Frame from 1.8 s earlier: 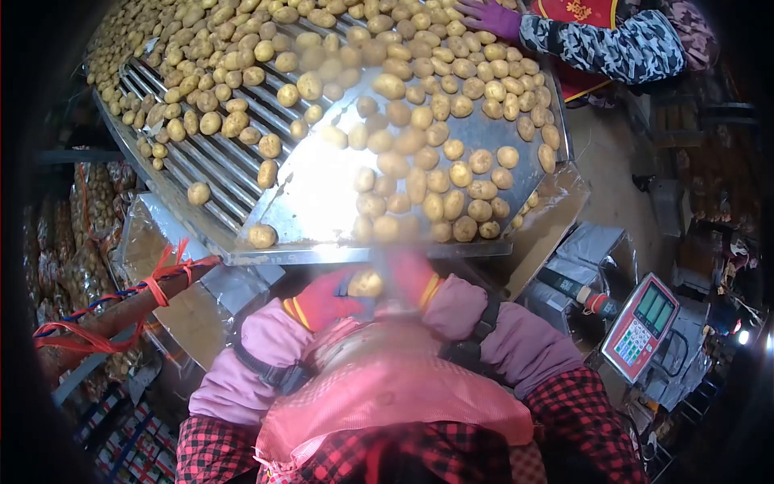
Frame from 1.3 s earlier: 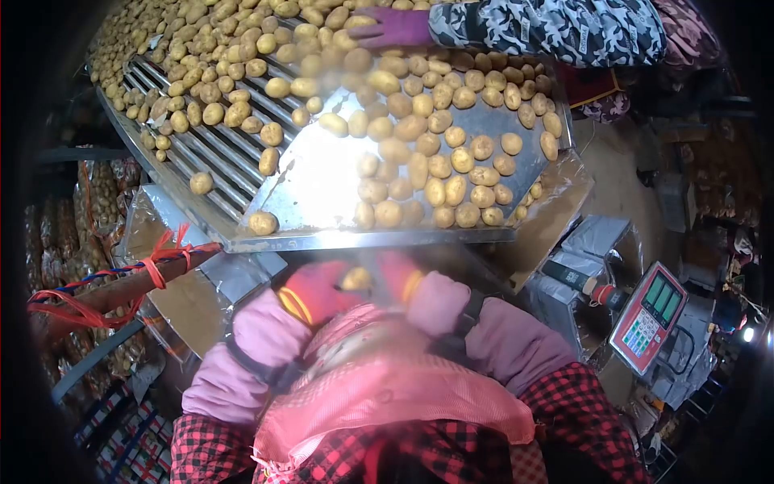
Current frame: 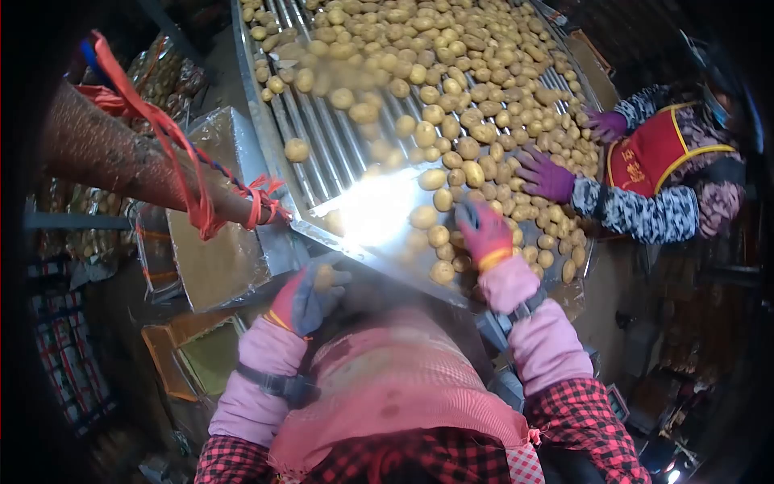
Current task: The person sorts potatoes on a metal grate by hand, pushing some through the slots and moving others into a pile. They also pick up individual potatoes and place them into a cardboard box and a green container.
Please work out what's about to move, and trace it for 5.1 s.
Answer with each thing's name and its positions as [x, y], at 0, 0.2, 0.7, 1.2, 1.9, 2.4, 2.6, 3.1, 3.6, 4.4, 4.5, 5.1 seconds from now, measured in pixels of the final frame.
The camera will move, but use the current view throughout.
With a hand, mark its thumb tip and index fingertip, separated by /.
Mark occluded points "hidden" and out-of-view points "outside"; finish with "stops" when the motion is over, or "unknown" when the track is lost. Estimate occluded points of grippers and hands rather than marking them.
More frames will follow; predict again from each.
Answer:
yellow oval potato: [324, 277] [319, 282] [285, 261] hidden hidden hidden hidden hidden hidden hidden hidden hidden
left hand: [309, 260]/[335, 255] [305, 265]/[330, 258] [279, 259]/[302, 240] [171, 212]/[184, 195] [427, 235]/[439, 206] [358, 187]/[351, 158] [355, 187]/[348, 160] [356, 190]/[347, 165] stops
right hand: [453, 224]/[458, 202] [441, 170]/[443, 147] [436, 230]/[432, 212] [459, 296]/[467, 276] [503, 272]/[522, 250] [527, 128]/[541, 109] [495, 52]/[503, 39] [491, 98]/[491, 92] [462, 119]/[463, 98] [447, 102]/[445, 97] [475, 87]/[476, 81] [489, 109]/[487, 97]

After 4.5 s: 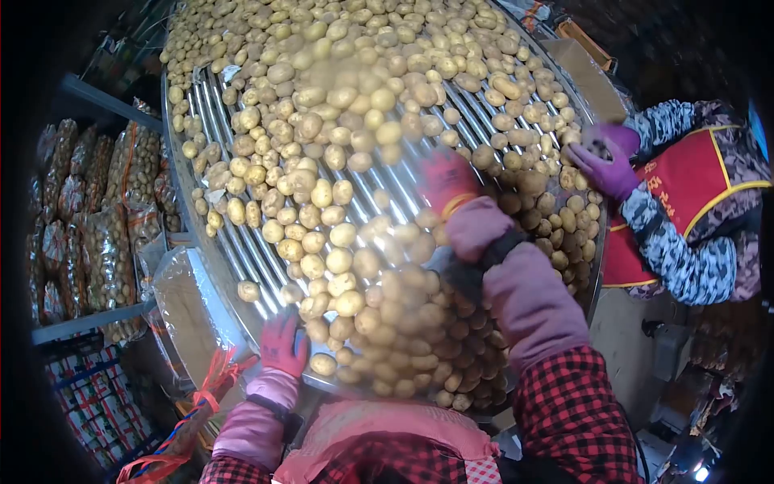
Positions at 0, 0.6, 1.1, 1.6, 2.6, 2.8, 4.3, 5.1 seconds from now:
round yellow potato: hidden hidden hidden hidden [370, 300] [369, 301] [129, 412] hidden
small brownish potato: hidden hidden hidden hidden [310, 340] [306, 348] [235, 443] hidden
left hand: [303, 339]/[293, 314] [300, 338]/[294, 315] [302, 339]/[296, 317] [300, 339]/[293, 315] [299, 349]/[293, 331] [307, 368]/[302, 350] [228, 445]/[229, 435] [399, 423]/[418, 412]
right hand: [417, 185]/[418, 174] [440, 209]/[436, 191] [523, 210]/[518, 190] [458, 202]/[445, 178] [404, 290]/[390, 265] [364, 305]/[357, 275] [193, 454]/[194, 446] [449, 455]/[445, 444]

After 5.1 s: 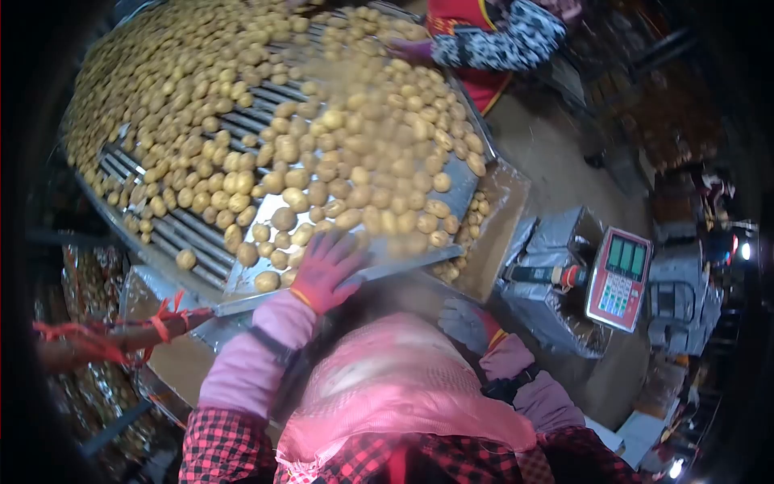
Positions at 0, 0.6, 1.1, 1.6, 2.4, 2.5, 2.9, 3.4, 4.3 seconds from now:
left hand: [349, 277]/[354, 248] [265, 249]/[246, 224] [254, 253]/[236, 234] [253, 254]/[234, 234] stops
right hand: [454, 317]/[441, 309] [501, 246]/[504, 231] [391, 221]/[392, 179] [413, 239]/[417, 201] [409, 240]/[412, 201] stops

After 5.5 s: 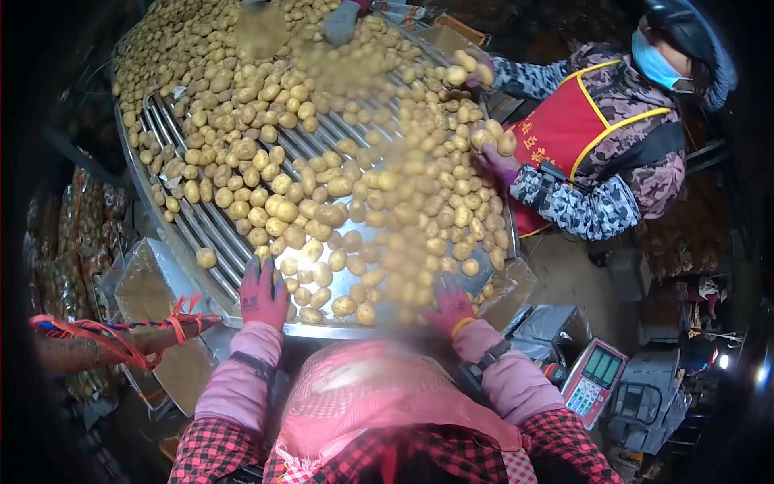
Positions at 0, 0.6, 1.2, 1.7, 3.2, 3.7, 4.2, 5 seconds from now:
left hand: [280, 286]/[266, 260] [280, 282]/[267, 256] [281, 282]/[260, 259] [286, 294]/[282, 264] [388, 329]/[405, 306] [380, 338]/[384, 307] [316, 291]/[302, 259] [316, 293]/[296, 264]
right hand: [423, 310]/[437, 273] [425, 185]/[440, 172] [320, 323]/[303, 303] [430, 366]/[433, 351] [461, 366]/[461, 358] [465, 349]/[467, 336] [485, 327]/[489, 313] [442, 258]/[460, 226]

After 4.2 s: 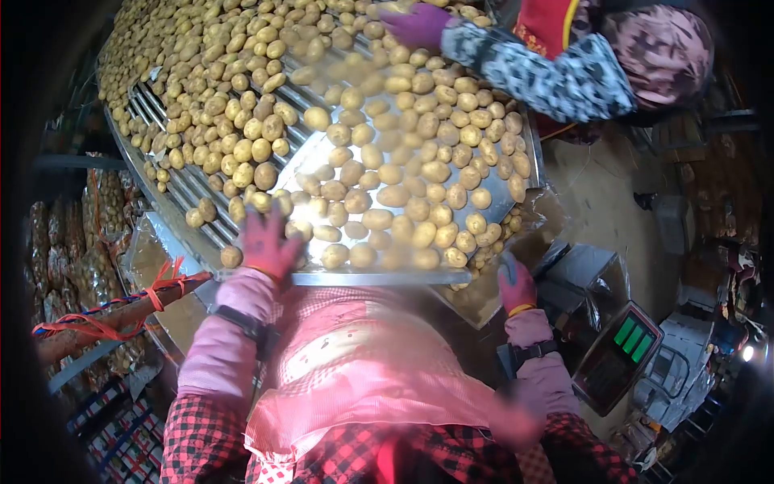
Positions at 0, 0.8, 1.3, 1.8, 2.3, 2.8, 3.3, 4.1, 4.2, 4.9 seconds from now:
small yellow oval potato: hidden hidden hidden hidden hidden hidden [250, 231] [220, 284] [221, 284] [129, 303]
left hand: [292, 237]/[274, 204] [290, 240]/[269, 210] [271, 199]/[245, 170] [258, 248]/[234, 216] [289, 248]/[284, 213] [270, 196]/[294, 186] [235, 223]/[259, 214] [212, 289]/[213, 265] [198, 288]/[214, 262] [134, 321]/[138, 310]
right hand: [498, 272]/[506, 256] [437, 188]/[456, 148] [411, 248]/[420, 206] [352, 178]/[346, 145] [349, 194]/[333, 184] [312, 176]/[310, 149] [305, 170]/[312, 150] [185, 146]/[186, 170] [222, 144]/[219, 172] [344, 183]/[329, 204]

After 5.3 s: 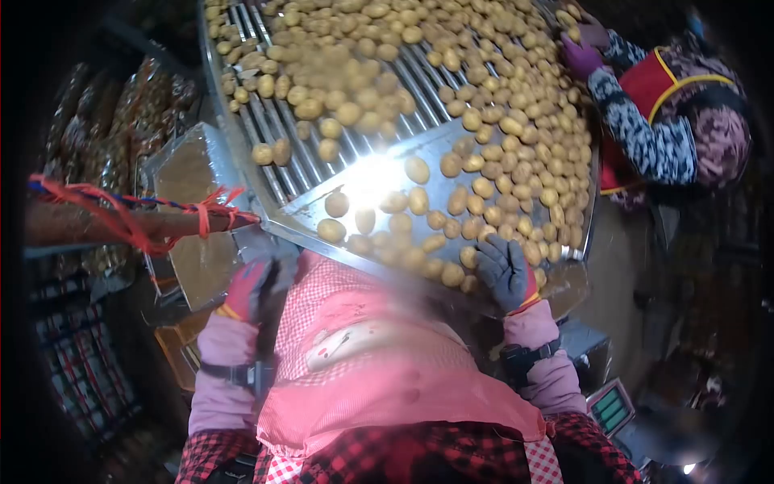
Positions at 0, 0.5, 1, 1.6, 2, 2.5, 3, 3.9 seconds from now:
small pale potato: hidden hidden hidden hidden hidden hidden [431, 162] [451, 285]
left hand: [258, 254]/[277, 241] [443, 222]/[464, 186] [415, 177]/[424, 149] [357, 214]/[368, 181] [336, 210]/[336, 180] [314, 195]/[310, 170] [370, 211]/[366, 174] [459, 307]/[470, 277]
right hand: [517, 244]/[489, 238] [534, 356]/[522, 342] [528, 352]/[516, 338] [541, 317]/[540, 307] [492, 211]/[520, 182] [454, 185]/[467, 160] [413, 165]/[441, 155] [461, 271]/[456, 271]

